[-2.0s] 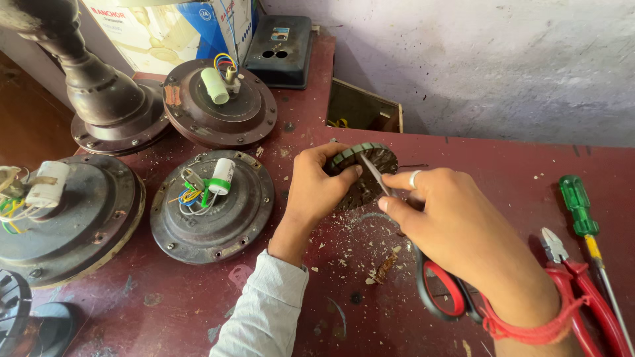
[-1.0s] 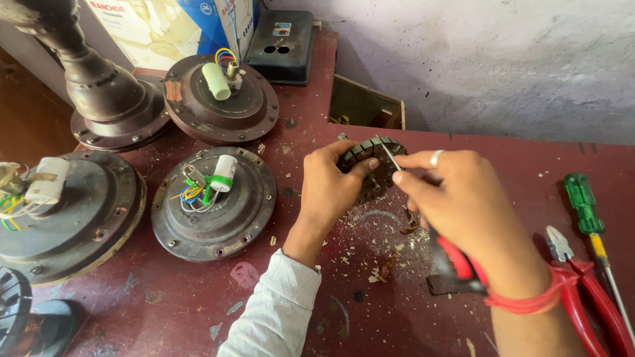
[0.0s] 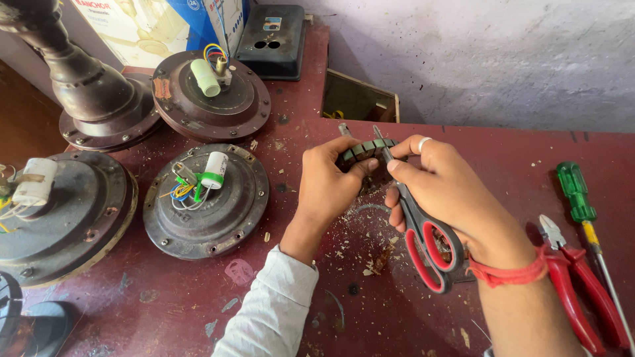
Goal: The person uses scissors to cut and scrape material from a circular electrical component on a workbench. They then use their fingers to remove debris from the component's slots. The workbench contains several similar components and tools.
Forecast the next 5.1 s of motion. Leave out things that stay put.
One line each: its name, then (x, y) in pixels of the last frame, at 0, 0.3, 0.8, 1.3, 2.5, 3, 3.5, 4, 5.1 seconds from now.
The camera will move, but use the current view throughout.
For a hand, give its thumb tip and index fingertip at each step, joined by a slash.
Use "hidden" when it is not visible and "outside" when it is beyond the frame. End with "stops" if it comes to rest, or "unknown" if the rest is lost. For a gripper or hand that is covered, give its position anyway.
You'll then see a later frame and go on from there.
red and black scissors: (413, 214) (416, 221) (422, 213) (429, 221) (427, 230) (430, 228) (421, 236) (425, 241) (420, 217)
left hand: (372, 162)/(364, 153) (374, 163)/(365, 155) (371, 160)/(360, 153) (368, 157)/(359, 152) (365, 158)/(358, 138) (363, 158)/(356, 150) (368, 164)/(359, 154) (372, 163)/(365, 153) (370, 166)/(362, 160)
right hand: (394, 165)/(388, 161) (391, 170)/(395, 168) (383, 170)/(381, 163) (380, 173)/(383, 173) (383, 184)/(387, 174) (382, 181)/(381, 182) (387, 179)/(381, 183) (382, 180)/(383, 184) (389, 184)/(393, 161)

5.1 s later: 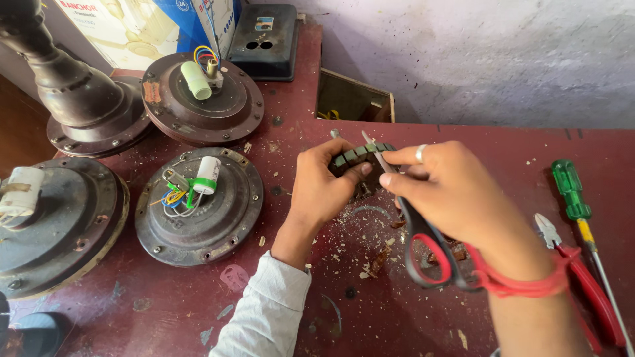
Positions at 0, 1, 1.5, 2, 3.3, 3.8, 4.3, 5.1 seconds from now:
red and black scissors: (417, 218) (433, 235) (432, 225) (457, 231) (427, 224) (427, 221) (426, 227) (413, 221)
left hand: (366, 167)/(357, 161) (367, 165)/(357, 161) (368, 164)/(358, 160) (360, 157)/(352, 153) (356, 155)/(348, 138) (368, 161)/(360, 135) (365, 159)/(352, 154) (364, 162)/(349, 160)
right hand: (385, 185)/(389, 162) (389, 190)/(387, 173) (386, 181)/(382, 171) (408, 180)/(405, 165) (379, 179)/(378, 168) (382, 173)/(384, 162) (390, 180)/(380, 183) (385, 183)/(390, 159)

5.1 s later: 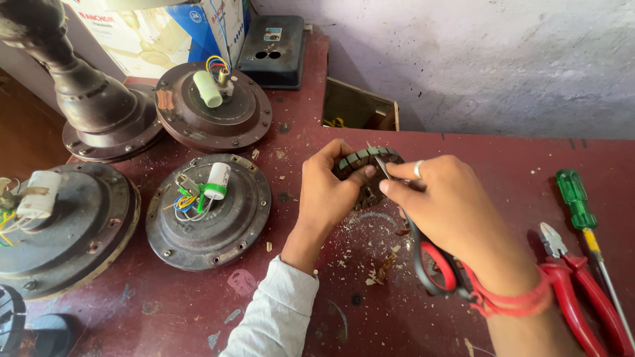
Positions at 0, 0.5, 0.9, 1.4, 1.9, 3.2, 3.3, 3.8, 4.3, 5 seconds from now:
red and black scissors: (419, 228) (424, 226) (422, 234) (430, 246) (424, 248) (459, 253) (455, 250) (435, 237) (433, 241) (424, 234)
left hand: (370, 170)/(355, 167) (371, 169)/(355, 166) (379, 175)/(364, 168) (375, 174)/(362, 166) (376, 175)/(363, 168) (373, 169)/(362, 156) (374, 169)/(361, 158) (374, 168)/(364, 156) (372, 170)/(361, 161) (374, 172)/(361, 164)
right hand: (391, 190)/(396, 167) (384, 186)/(379, 177) (393, 182)/(392, 195) (396, 198)/(395, 181) (392, 191)/(389, 177) (408, 200)/(411, 186) (404, 202)/(407, 188) (394, 185)/(390, 187) (389, 187)/(389, 184) (395, 179)/(390, 189)

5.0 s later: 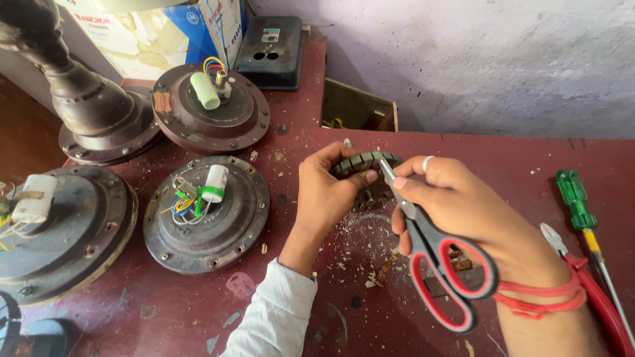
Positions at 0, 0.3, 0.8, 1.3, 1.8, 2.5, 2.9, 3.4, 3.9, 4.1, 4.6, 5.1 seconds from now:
red and black scissors: (423, 235) (423, 236) (434, 228) (419, 235) (422, 239) (422, 242) (435, 239) (483, 254) (444, 235) (446, 246) (429, 237) (431, 245)
left hand: (372, 173)/(360, 165) (372, 171)/(360, 163) (370, 169)/(355, 163) (366, 167)/(354, 162) (368, 173)/(354, 167) (369, 175)/(357, 168) (369, 168)/(354, 163) (367, 171)/(355, 162) (358, 170)/(348, 145) (360, 170)/(351, 146) (364, 175)/(356, 159) (365, 175)/(353, 164)
right hand: (394, 180)/(389, 190) (389, 185)/(384, 195) (399, 191)/(391, 166) (387, 198)/(384, 168) (388, 197)/(382, 179) (388, 194)/(381, 179) (390, 185)/(379, 186) (405, 196)/(391, 186) (404, 203)/(396, 169) (402, 208)/(396, 179) (386, 196)/(381, 171) (386, 197)/(383, 173)

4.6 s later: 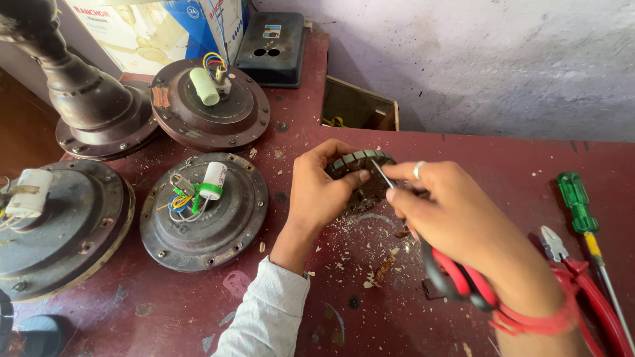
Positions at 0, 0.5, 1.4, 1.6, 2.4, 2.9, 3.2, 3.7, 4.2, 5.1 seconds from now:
red and black scissors: (430, 238) (431, 247) (428, 246) (411, 244) (419, 242) (430, 245) (433, 250) (433, 253) (429, 247) (443, 263)
left hand: (365, 174)/(357, 158) (366, 174)/(354, 163) (365, 176)/(356, 163) (364, 171)/(354, 160) (364, 175)/(352, 167) (365, 176)/(355, 166) (367, 179)/(354, 171) (368, 179)/(354, 170) (366, 178)/(354, 171) (367, 174)/(356, 166)
right hand: (386, 196)/(382, 171) (387, 197)/(384, 172) (384, 196)/(377, 177) (382, 201)/(385, 170) (381, 201)/(381, 169) (384, 192)/(379, 176) (387, 193)/(379, 185) (385, 197)/(384, 181) (391, 201)/(385, 182) (393, 210)/(392, 189)

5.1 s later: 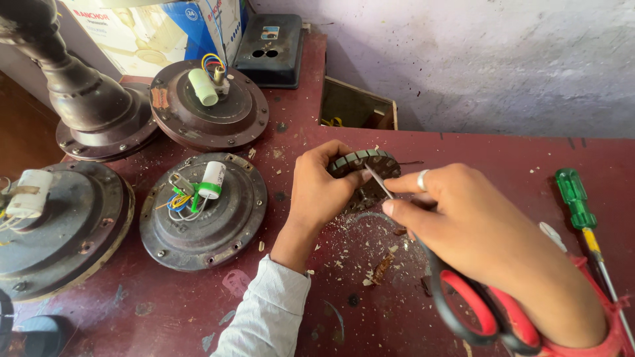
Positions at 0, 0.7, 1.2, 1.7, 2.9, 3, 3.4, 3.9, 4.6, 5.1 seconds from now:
red and black scissors: (442, 260) (435, 247) (429, 245) (433, 244) (419, 249) (425, 247) (421, 240) (422, 241) (430, 255) (435, 255)
left hand: (366, 173)/(354, 165) (371, 178)/(361, 160) (377, 174)/(365, 170) stops
right hand: (392, 208)/(391, 188) (386, 192)/(390, 170) (392, 196)/(388, 180) (386, 191)/(383, 186) (380, 197)/(390, 169) (383, 196)/(390, 171) (380, 192)/(385, 172) (382, 194)/(384, 179) (375, 192)/(375, 175) (384, 197)/(381, 184)

